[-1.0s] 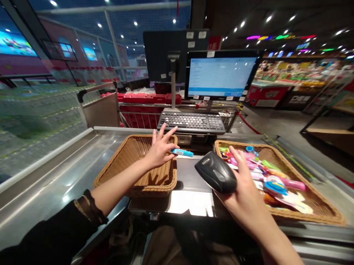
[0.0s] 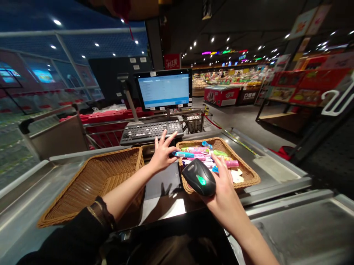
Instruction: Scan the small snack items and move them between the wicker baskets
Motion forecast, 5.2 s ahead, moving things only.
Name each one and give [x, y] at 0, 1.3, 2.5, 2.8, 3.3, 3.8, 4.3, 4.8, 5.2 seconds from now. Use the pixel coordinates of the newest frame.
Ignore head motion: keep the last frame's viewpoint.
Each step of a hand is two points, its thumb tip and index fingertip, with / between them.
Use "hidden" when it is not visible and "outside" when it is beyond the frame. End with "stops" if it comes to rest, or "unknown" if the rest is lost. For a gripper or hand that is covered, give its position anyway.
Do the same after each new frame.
black barcode scanner: [199, 177] [238, 176] [166, 174] [167, 174] [170, 175] [169, 175] [163, 173] [162, 179] [174, 178]
flat blue snack pack: [185, 155] [218, 159] stops
white and purple snack stick: hidden hidden [129, 211] [130, 197] [131, 186] [128, 174] [130, 164] [149, 161] [158, 159]
left hand: [177, 156]/[180, 153] [174, 156]/[176, 151] [106, 221]/[112, 212] [115, 202]/[116, 196] [114, 197]/[118, 191] [108, 178]/[114, 177] [106, 173]/[112, 167] [123, 169]/[129, 165] [135, 166]/[141, 161]
right hand: [203, 188]/[198, 166] [231, 183]/[233, 170] [163, 179]/[165, 169] [165, 179]/[165, 170] [170, 183]/[168, 169] [170, 184]/[168, 168] [164, 181]/[163, 170] [166, 188]/[160, 173] [177, 187]/[173, 170]

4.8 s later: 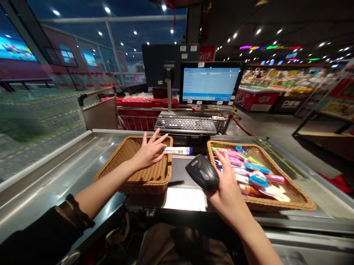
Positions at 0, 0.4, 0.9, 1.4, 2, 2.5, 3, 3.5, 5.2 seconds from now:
black barcode scanner: [203, 172] [216, 176] [236, 178] [273, 185] [316, 201] [322, 200] [300, 186] [283, 179] [159, 162]
wicker basket: [138, 163] [138, 163] [138, 163] [138, 163] [138, 163] [138, 163] [138, 163] [138, 163] [39, 197]
wicker basket: [256, 175] [256, 175] [256, 175] [256, 175] [256, 175] [256, 175] [245, 174] [237, 171] [129, 161]
white and purple snack stick: [178, 151] [185, 151] [198, 151] [214, 151] [236, 164] [130, 155] stops
left hand: [161, 153]/[166, 151] [172, 153]/[177, 149] [188, 151]/[194, 148] [208, 153]/[213, 150] [233, 167]/[235, 165] [230, 171]/[235, 162] [217, 195]/[222, 187] [206, 185]/[202, 172] [72, 208]/[58, 221]
right hand: [207, 182]/[202, 167] [219, 185]/[216, 167] [239, 189]/[235, 174] [269, 193]/[269, 181] [307, 207]/[306, 195] [309, 200]/[329, 190] [287, 186]/[287, 184] [272, 176]/[264, 174] [154, 168]/[153, 163]

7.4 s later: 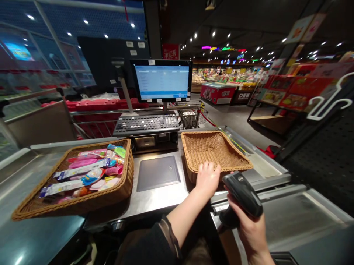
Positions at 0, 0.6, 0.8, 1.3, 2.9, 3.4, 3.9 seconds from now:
black barcode scanner: [242, 195] [177, 182] [166, 179] [158, 175] [217, 182] [238, 190] [237, 188]
white and purple snack stick: [82, 169] [84, 171] [91, 169] [100, 164] [203, 149] [210, 163] [206, 163]
left hand: [217, 173]/[217, 170] [89, 181]/[93, 175] [78, 177]/[82, 170] [86, 170]/[90, 166] [192, 152]/[192, 151] [204, 166]/[205, 162] [206, 163]/[207, 158]
right hand: [227, 199]/[229, 192] [170, 193]/[176, 166] [162, 190]/[166, 164] [158, 185]/[155, 164] [213, 187]/[215, 171] [231, 192]/[245, 172] [231, 190]/[243, 172]

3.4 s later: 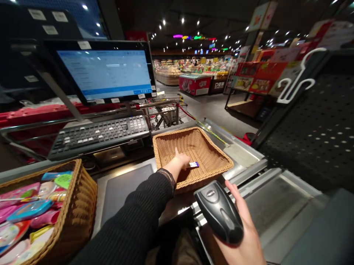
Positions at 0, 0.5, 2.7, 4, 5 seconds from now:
black barcode scanner: [219, 212] [218, 208] [136, 225] [123, 216] [232, 196]
white and purple snack stick: [191, 165] [185, 169] [185, 176] stops
white and purple snack stick: hidden hidden outside [90, 189] [186, 165]
left hand: [185, 171]/[186, 165] [186, 168]/[186, 162] outside [70, 200]/[77, 190] [177, 167]/[181, 165]
right hand: [211, 215]/[225, 185] [211, 212]/[223, 183] [136, 239]/[131, 217] [129, 226]/[125, 207] [222, 201]/[236, 178]

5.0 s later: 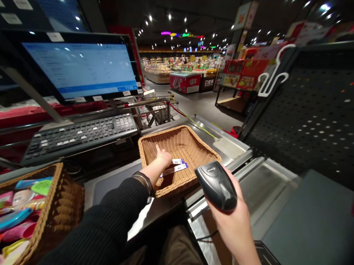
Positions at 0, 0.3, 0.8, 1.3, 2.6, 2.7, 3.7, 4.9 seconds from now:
black barcode scanner: [216, 185] [213, 183] [198, 176] [131, 181] [112, 196] [111, 197] [97, 214] [194, 173]
egg-shaped candy with blue rim: outside outside outside hidden outside outside [67, 196] hidden
left hand: [168, 164]/[172, 162] [167, 165]/[170, 163] [161, 160]/[164, 158] [30, 214]/[40, 204] outside outside [69, 199]/[78, 182] unknown
right hand: [207, 191]/[220, 168] [205, 190]/[218, 168] [187, 185]/[201, 160] [125, 197]/[132, 168] [105, 214]/[113, 188] [104, 215]/[112, 188] [106, 224]/[99, 210] [188, 183]/[196, 159]

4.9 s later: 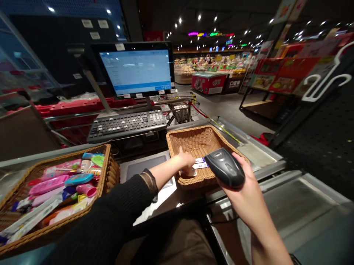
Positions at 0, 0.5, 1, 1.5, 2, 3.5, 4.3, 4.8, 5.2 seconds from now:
black barcode scanner: [225, 168] [223, 167] [237, 170] [235, 175] [203, 177] [143, 189] [204, 175] [229, 174] [232, 174]
flat blue snack pack: [79, 179] [79, 179] [79, 179] [79, 179] [85, 181] [131, 164] [179, 148] [190, 148] [189, 152]
right hand: [218, 176]/[227, 155] [217, 173]/[227, 153] [225, 175]/[238, 158] [217, 181]/[234, 168] [189, 185]/[200, 164] [150, 197]/[144, 186] [197, 182]/[202, 164] [223, 179]/[231, 161] [226, 179]/[235, 162]

